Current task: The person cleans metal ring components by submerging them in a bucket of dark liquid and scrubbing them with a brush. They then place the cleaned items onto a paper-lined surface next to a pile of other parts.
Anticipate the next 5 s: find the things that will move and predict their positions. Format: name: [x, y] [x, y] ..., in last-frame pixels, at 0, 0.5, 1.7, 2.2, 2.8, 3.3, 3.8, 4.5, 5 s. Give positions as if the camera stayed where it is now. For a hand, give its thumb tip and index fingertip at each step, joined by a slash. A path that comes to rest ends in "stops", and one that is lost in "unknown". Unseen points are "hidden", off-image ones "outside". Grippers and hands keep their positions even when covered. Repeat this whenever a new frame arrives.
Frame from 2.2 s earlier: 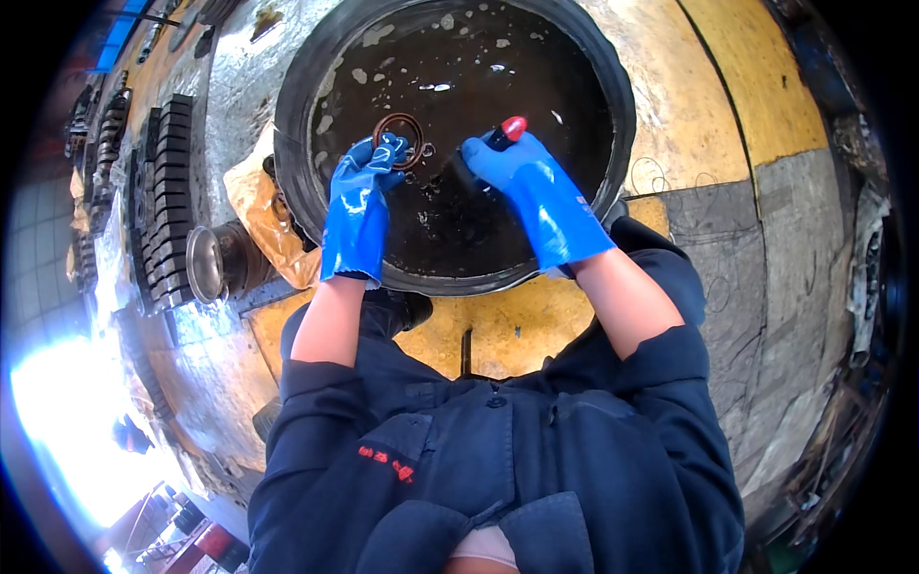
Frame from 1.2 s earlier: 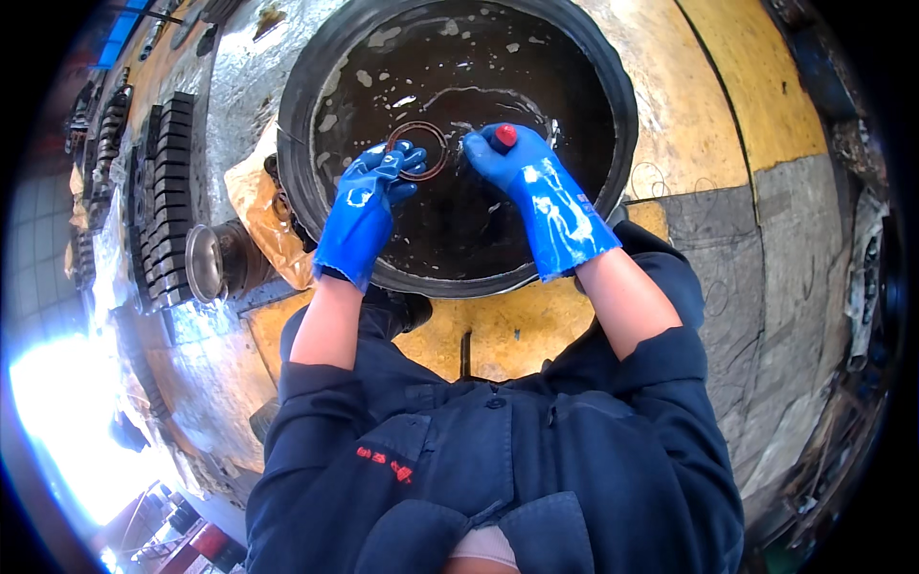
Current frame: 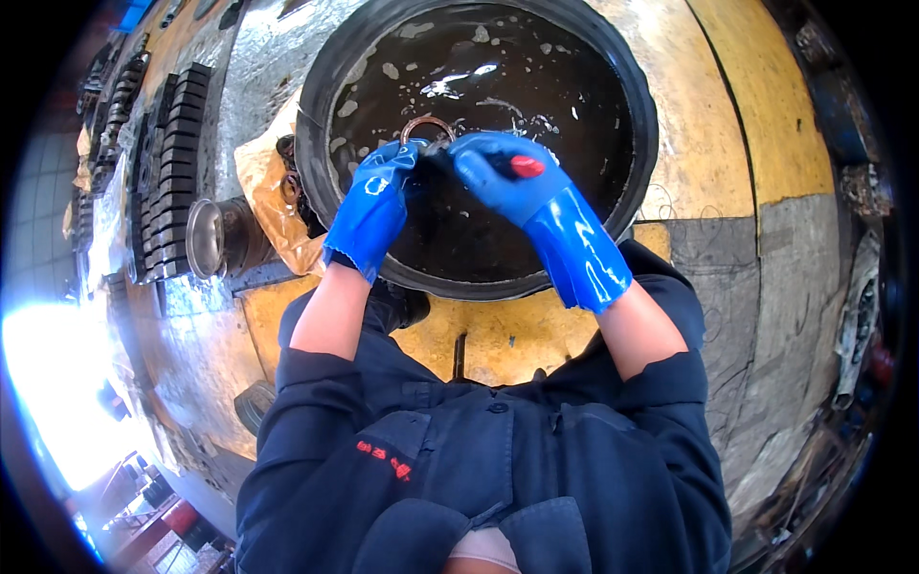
brush with red-tipped handle: [485, 164] [495, 140] [508, 165] [508, 159] [515, 150] [499, 162] [481, 180] [524, 165] [535, 236]
brown seal ring: [427, 141] [434, 147] [448, 148] [461, 148] [430, 154] [453, 156] [444, 156] [430, 151] [441, 122]
left hand: [413, 159]/[428, 149] [437, 157]/[437, 149] [437, 155]/[434, 141] [441, 154]/[442, 137] [430, 153]/[427, 153] [447, 159]/[444, 151] [436, 158]/[431, 152] [422, 148]/[424, 152] [395, 135]/[402, 131]
right hand: [470, 159]/[463, 152] [486, 127]/[477, 121] [499, 148]/[492, 158] [475, 166]/[484, 170] [495, 156]/[504, 155] [487, 148]/[477, 163] [469, 171]/[486, 173] [503, 158]/[517, 159] [511, 233]/[517, 224]

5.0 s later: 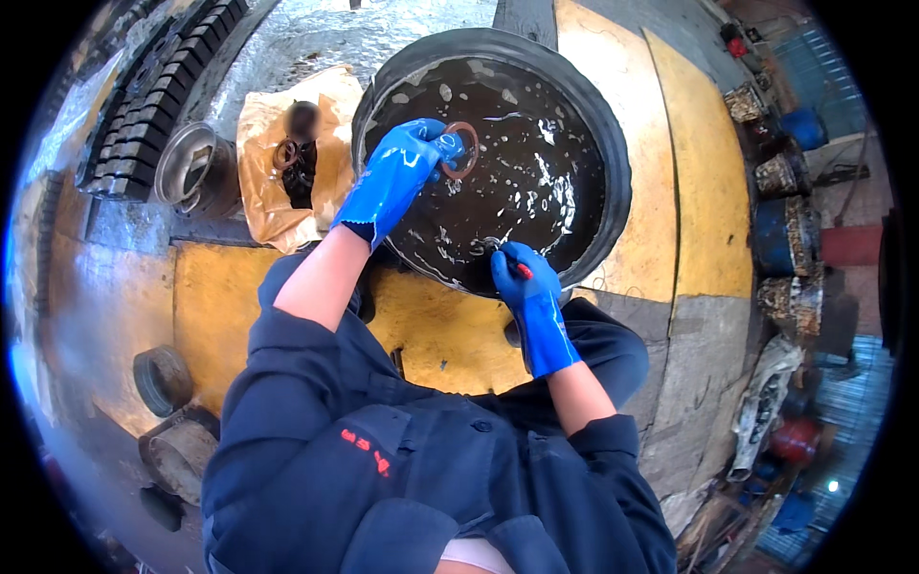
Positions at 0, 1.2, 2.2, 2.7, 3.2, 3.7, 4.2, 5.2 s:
brush with red-tipped handle: [513, 264] [535, 261] [490, 257] [487, 250] [482, 242] [501, 240] [497, 186] [484, 186]
brown seal ring: [458, 151] [313, 156] [313, 156] [313, 156] [313, 156] [313, 156] hidden hidden
brown seal ring: hidden hidden hidden hidden hidden [455, 203] [454, 187] [438, 189]
left hand: [461, 141]/[456, 142] [373, 93]/[365, 75] [457, 223]/[455, 192] [459, 253]/[462, 237] [415, 232]/[421, 216] [450, 197]/[451, 186] [455, 190]/[457, 176] [433, 181]/[424, 160]
right hand: [495, 256]/[499, 251] [513, 256]/[515, 253] [489, 258]/[496, 262] [484, 255]/[491, 255] [479, 250]/[486, 249] [490, 246]/[494, 245] [484, 183]/[487, 180] [474, 183]/[477, 180]

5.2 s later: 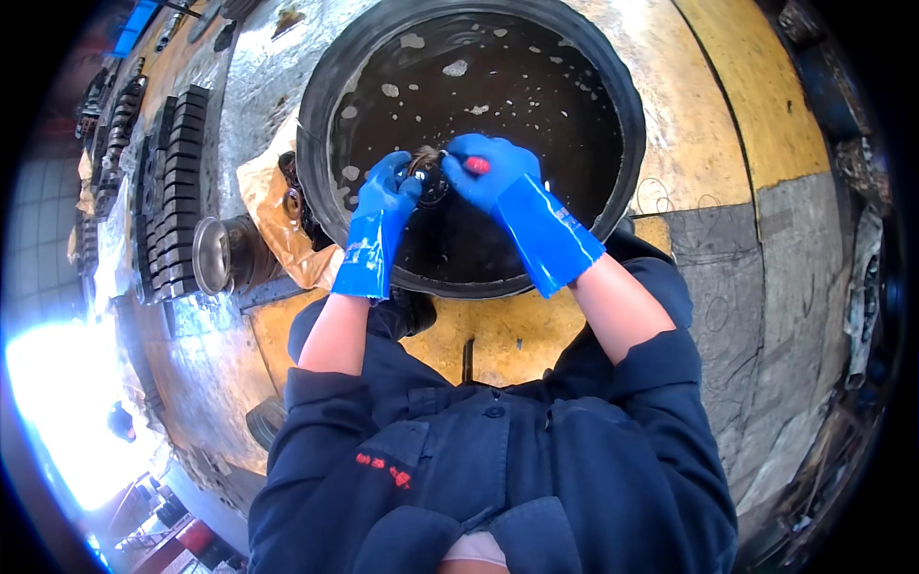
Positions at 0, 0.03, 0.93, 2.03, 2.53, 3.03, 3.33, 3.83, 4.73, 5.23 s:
brush with red-tipped handle: [459, 162] [460, 160] [463, 169] [479, 171] [468, 193] [438, 193] [463, 162] [478, 164] [454, 184] [452, 178]
brown seal ring: [427, 181] [426, 181] [431, 187] [430, 154] [446, 201] [418, 181] [423, 177] [423, 168] [418, 167] [431, 173]
left hand: [415, 176]/[400, 157] [417, 175]/[401, 155] [420, 183]/[419, 168] [411, 166]/[407, 146] [433, 201]/[439, 178] [419, 179]/[432, 172] [416, 178]/[425, 174] [422, 168]/[422, 162] [418, 164]/[422, 163] [425, 177]/[421, 168]
right hand: [445, 167]/[451, 159] [450, 164]/[458, 159] [454, 171]/[460, 165] [448, 170]/[452, 176] [468, 183]/[476, 181] [426, 185]/[434, 182] [443, 161]/[447, 156] [463, 154]/[471, 172] [434, 194]/[442, 185] [433, 182]/[441, 171]

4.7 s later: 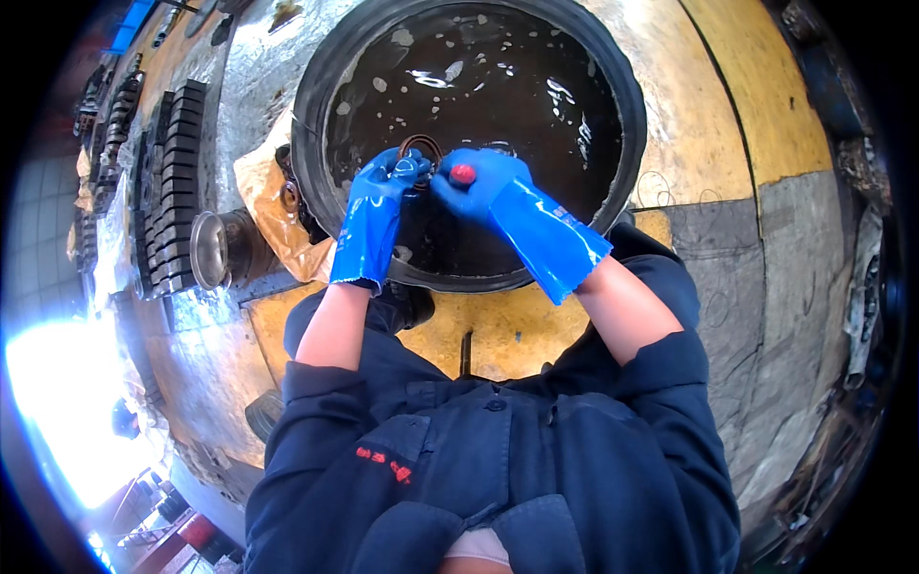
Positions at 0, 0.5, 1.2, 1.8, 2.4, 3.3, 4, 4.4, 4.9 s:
brush with red-tipped handle: [454, 177] [452, 170] [456, 175] [454, 182] [488, 152] [511, 142] [483, 136] [499, 136] [501, 132]
brown seal ring: [418, 159] [431, 165] [439, 170] [415, 161] [425, 160] [411, 152] [417, 161] [432, 159] [428, 156]
left hand: [418, 156]/[423, 155] [425, 169]/[421, 160] [430, 174]/[433, 167] [413, 160]/[418, 163] [402, 157]/[415, 153] [394, 159]/[407, 152] [416, 166]/[422, 159] stops
right hand: [434, 186]/[442, 178] [433, 174]/[441, 164] [444, 185]/[456, 182] [427, 187]/[434, 185] [457, 157]/[462, 165] [484, 144]/[487, 141] [463, 129]/[454, 132] [480, 129]/[476, 135] [490, 117]/[488, 118]

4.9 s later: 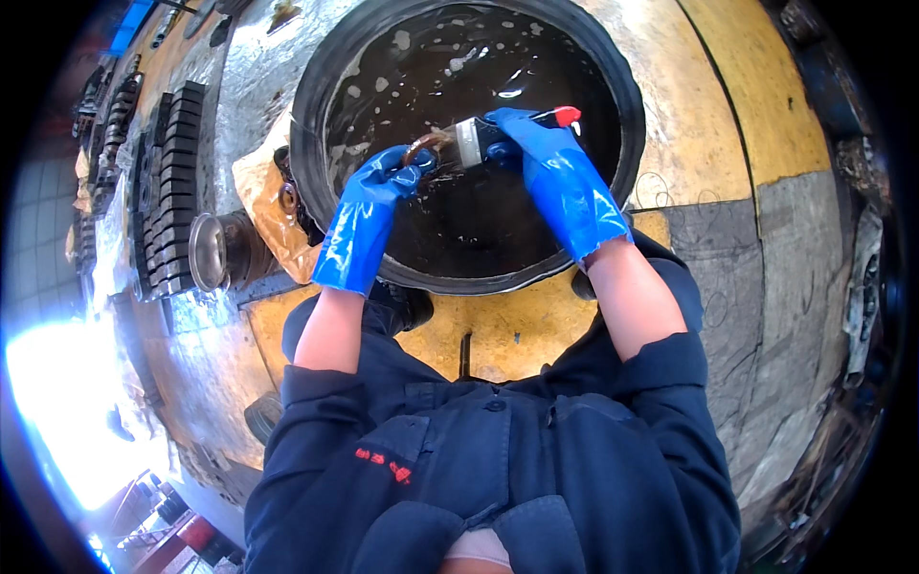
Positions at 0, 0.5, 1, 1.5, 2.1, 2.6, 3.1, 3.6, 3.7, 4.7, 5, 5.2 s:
brush with red-tipped handle: [500, 133] [507, 133] [540, 142] [549, 208] [557, 240] [558, 243] [559, 247] [559, 246] [555, 246] [565, 244] stops
brown seal ring: [427, 158] [421, 141] [469, 160] [286, 144] [309, 229] hidden hidden hidden hidden hidden hidden hidden
brown seal ring: [287, 198] [287, 198] [287, 198] [287, 198] [287, 198] [287, 198] [287, 198] [287, 198] [287, 198] [306, 184] [318, 178] [320, 176]
left hand: [417, 170]/[419, 152] [405, 151]/[416, 140] [455, 166]/[457, 175] [285, 164]/[291, 159] [309, 228]/[320, 229] [322, 207]/[318, 209] [332, 192]/[327, 177] [329, 203]/[332, 194] [337, 195]/[337, 187] [331, 186]/[318, 180] [336, 188]/[334, 176] [335, 188]/[336, 175]
right hand: [489, 119]/[487, 120] [505, 133]/[496, 136] [522, 133]/[514, 132] [532, 209]/[532, 199] [536, 230]/[536, 217] [537, 234]/[539, 222] [543, 239]/[540, 225] [542, 239]/[539, 228] [537, 238]/[535, 227] [547, 240]/[546, 229] stops

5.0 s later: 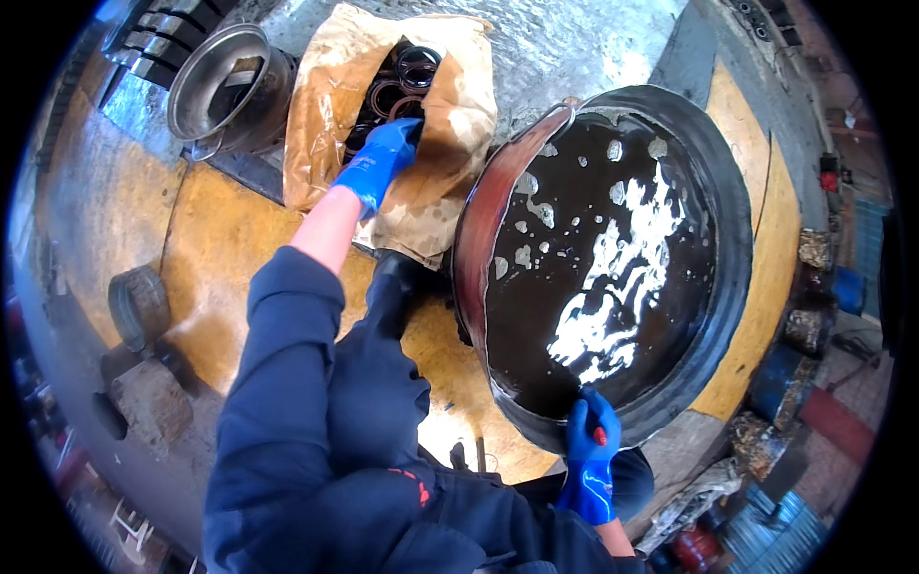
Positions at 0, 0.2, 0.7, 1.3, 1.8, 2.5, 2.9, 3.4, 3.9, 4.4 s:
brown seal ring: [408, 112] [411, 112] [405, 111] [405, 111] [405, 111] [405, 111] [405, 111] [401, 112] [397, 112] [372, 101]
left hand: [412, 140]/[420, 126] [412, 140]/[423, 126] [355, 155]/[335, 115] [335, 130]/[327, 124] [298, 141]/[301, 138] [342, 122]/[334, 125] [306, 112]/[297, 116] [406, 120]/[413, 116] [404, 129]/[409, 111] [383, 123]/[379, 101]

